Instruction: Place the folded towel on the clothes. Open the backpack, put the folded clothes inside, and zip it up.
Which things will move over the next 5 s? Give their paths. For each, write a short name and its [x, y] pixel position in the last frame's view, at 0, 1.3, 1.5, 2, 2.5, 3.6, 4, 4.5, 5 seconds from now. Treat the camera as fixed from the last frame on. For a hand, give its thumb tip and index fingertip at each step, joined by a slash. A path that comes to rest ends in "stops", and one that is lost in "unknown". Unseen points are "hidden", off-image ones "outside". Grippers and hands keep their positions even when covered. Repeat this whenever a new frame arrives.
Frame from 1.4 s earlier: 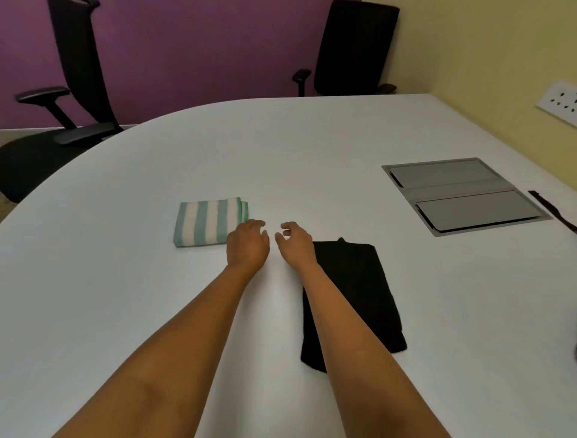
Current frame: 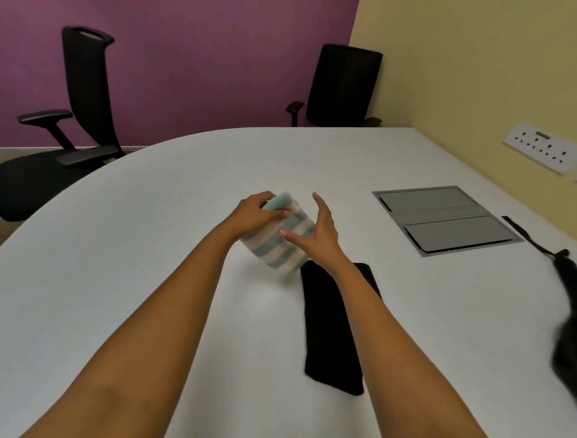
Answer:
green and white striped towel: [278, 235] [347, 299] [347, 300] [451, 313] stops
black and orange backpack: [568, 334] [568, 334] [568, 334] [568, 334] [568, 334] [568, 334] outside outside outside
left hand: [289, 208]/[284, 205] [342, 290]/[330, 269] [342, 290]/[327, 268] [384, 303]/[370, 279] [442, 303]/[428, 281] outside outside outside/[575, 311] [571, 370]/[534, 334]
right hand: [279, 229]/[313, 194] [349, 288]/[353, 267] [348, 289]/[363, 268] [392, 301]/[409, 283] [451, 303]/[464, 288] outside outside outside outside

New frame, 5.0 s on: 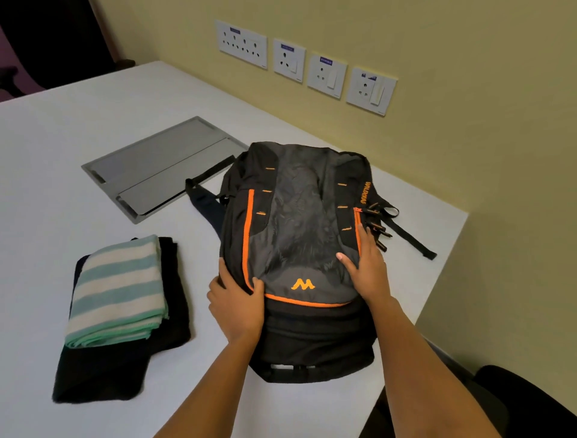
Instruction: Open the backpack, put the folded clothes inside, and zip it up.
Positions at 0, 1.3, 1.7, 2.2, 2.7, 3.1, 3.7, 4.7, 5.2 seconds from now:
black and orange backpack: [299, 248] [285, 235] [284, 237] [283, 241] [281, 241] [285, 242] [281, 244] [285, 256] [281, 249]
left hand: [253, 276]/[220, 260] [334, 245]/[328, 221] [332, 245]/[329, 223] [357, 199]/[337, 207] [347, 202]/[336, 204] [358, 227]/[336, 222] [348, 255]/[343, 263] [319, 292]/[314, 314] [293, 297]/[296, 309]
right hand: [337, 251]/[360, 223] [355, 206]/[353, 203] [358, 209]/[360, 210] [360, 206]/[357, 209] [355, 227]/[355, 231] [362, 259]/[360, 255] [363, 267]/[359, 263] [327, 311]/[319, 308] [329, 274]/[325, 266]

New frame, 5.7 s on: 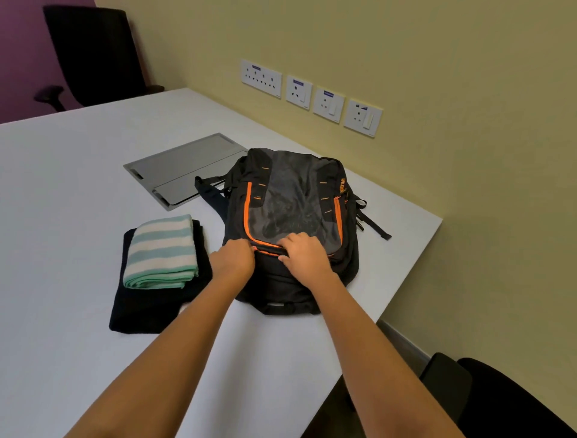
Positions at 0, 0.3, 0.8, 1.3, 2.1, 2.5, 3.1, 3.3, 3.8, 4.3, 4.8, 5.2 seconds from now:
green and white striped towel: [161, 253] [161, 253] [161, 253] [161, 253] [161, 253] [161, 253] [169, 252] [168, 253] [164, 255] [204, 208] [316, 195] [360, 217]
folded black clothes: [155, 298] [155, 298] [155, 298] [155, 298] [155, 298] [155, 298] [169, 300] [167, 302] [159, 308] [186, 262] [296, 250] [335, 269]
black and orange backpack: [290, 226] [290, 224] [286, 218] [284, 219] [273, 224] [261, 219] [261, 219] [261, 219] [261, 219] [261, 219] [261, 219] [282, 223]
left hand: [243, 243]/[245, 249] [221, 234]/[225, 237] [217, 199]/[221, 207] [223, 196]/[220, 202] [206, 249]/[206, 236] [140, 245]/[136, 232] [144, 250]/[142, 233] [143, 252]/[141, 234] [140, 254]/[139, 235] [136, 210]/[148, 206] [272, 261]/[269, 249] [291, 272]/[296, 260]
right hand: [280, 251]/[279, 237] [289, 245]/[283, 239] [292, 225]/[288, 223] [283, 229]/[282, 231] [243, 251]/[249, 245] [161, 244]/[188, 228] [159, 244]/[185, 254] [162, 246]/[175, 257] [158, 250]/[167, 249] [205, 203]/[206, 204] [318, 189]/[311, 189] [361, 209]/[352, 207]

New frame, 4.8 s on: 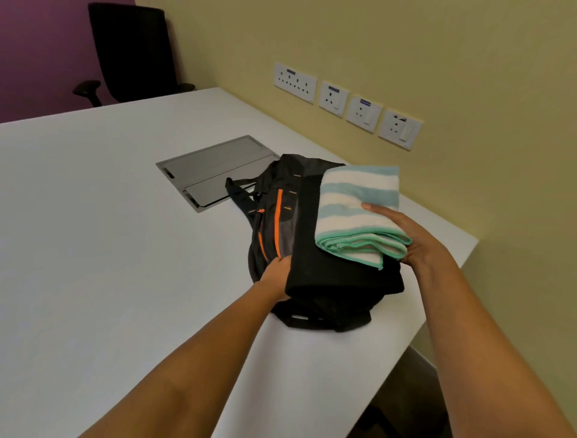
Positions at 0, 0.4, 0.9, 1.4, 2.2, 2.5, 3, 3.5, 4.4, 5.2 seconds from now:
green and white striped towel: [359, 213] [403, 239] [411, 251] [403, 256] [318, 215] [322, 209] [316, 210] [316, 211] hidden hidden
folded black clothes: [334, 269] [372, 291] [367, 288] [357, 283] [306, 252] [309, 244] [305, 244] [305, 244] hidden hidden
black and orange backpack: [293, 235] [317, 237] [315, 240] [312, 237] [321, 225] [324, 219] [326, 225] [325, 228] [320, 242] [319, 240]
left hand: [304, 276]/[300, 262] [321, 287]/[325, 274] [317, 226]/[319, 237] [327, 102]/[329, 120] [328, 92]/[326, 111] [331, 94]/[328, 114] [334, 101]/[336, 119] [336, 114]/[333, 132] [327, 251]/[329, 253] [267, 208]/[267, 199]
right hand: [362, 208]/[352, 206] [405, 231]/[393, 227] [429, 251]/[395, 239] [421, 254]/[385, 236] [318, 208]/[318, 214] [323, 196]/[335, 200] [306, 201]/[316, 190] [306, 202]/[312, 189] [353, 198]/[350, 186] [296, 202]/[302, 191]

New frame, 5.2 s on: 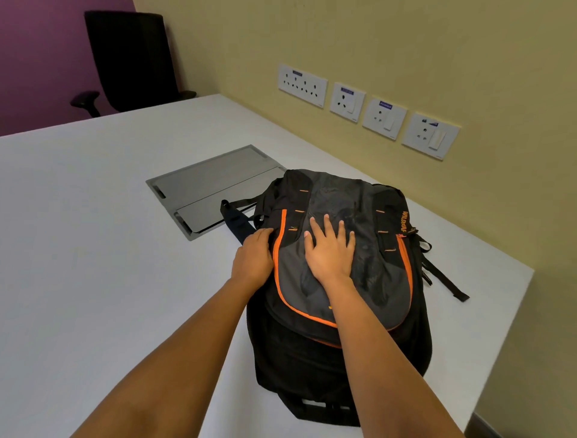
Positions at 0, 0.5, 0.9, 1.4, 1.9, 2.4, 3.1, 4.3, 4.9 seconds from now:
left hand: [271, 240]/[271, 227] [261, 242]/[262, 240] [256, 247]/[257, 251] [254, 264]/[252, 260] [252, 300]/[250, 298] [260, 322]/[258, 320] [264, 319]/[264, 315] [320, 348]/[330, 334] [335, 335]/[343, 323]
right hand: [308, 232]/[314, 215] [304, 240]/[310, 225] [302, 243]/[309, 220] [301, 243]/[308, 221] [294, 253]/[298, 230] [278, 296]/[279, 271] [265, 332]/[266, 319] [337, 343]/[337, 339] [425, 345]/[422, 340]

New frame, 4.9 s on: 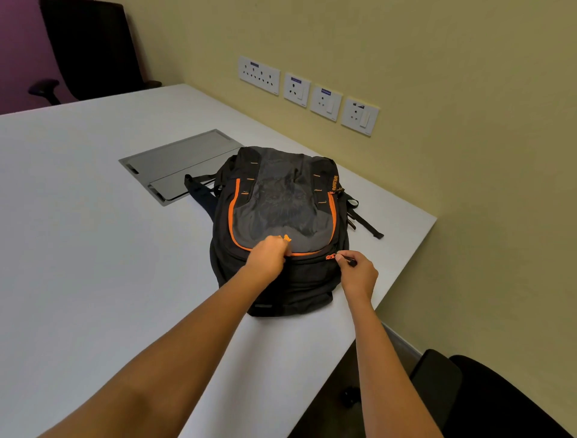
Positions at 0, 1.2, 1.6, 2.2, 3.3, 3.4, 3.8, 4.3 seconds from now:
black and orange backpack: [281, 226] [280, 223] [276, 229] [277, 228] [339, 238] [342, 235] [349, 223] [349, 222]
left hand: [279, 254]/[286, 248] [315, 265]/[317, 261] [315, 235]/[323, 237] [259, 219]/[234, 203] [321, 229]/[307, 208] [325, 225]/[314, 204] [334, 211]/[325, 192] [329, 215]/[319, 197]
right hand: [340, 255]/[340, 254] [346, 200]/[345, 198] [332, 188]/[338, 178] [315, 218]/[342, 211] [361, 241]/[372, 229] [363, 239]/[375, 229] [366, 227]/[382, 216] [365, 230]/[384, 218]

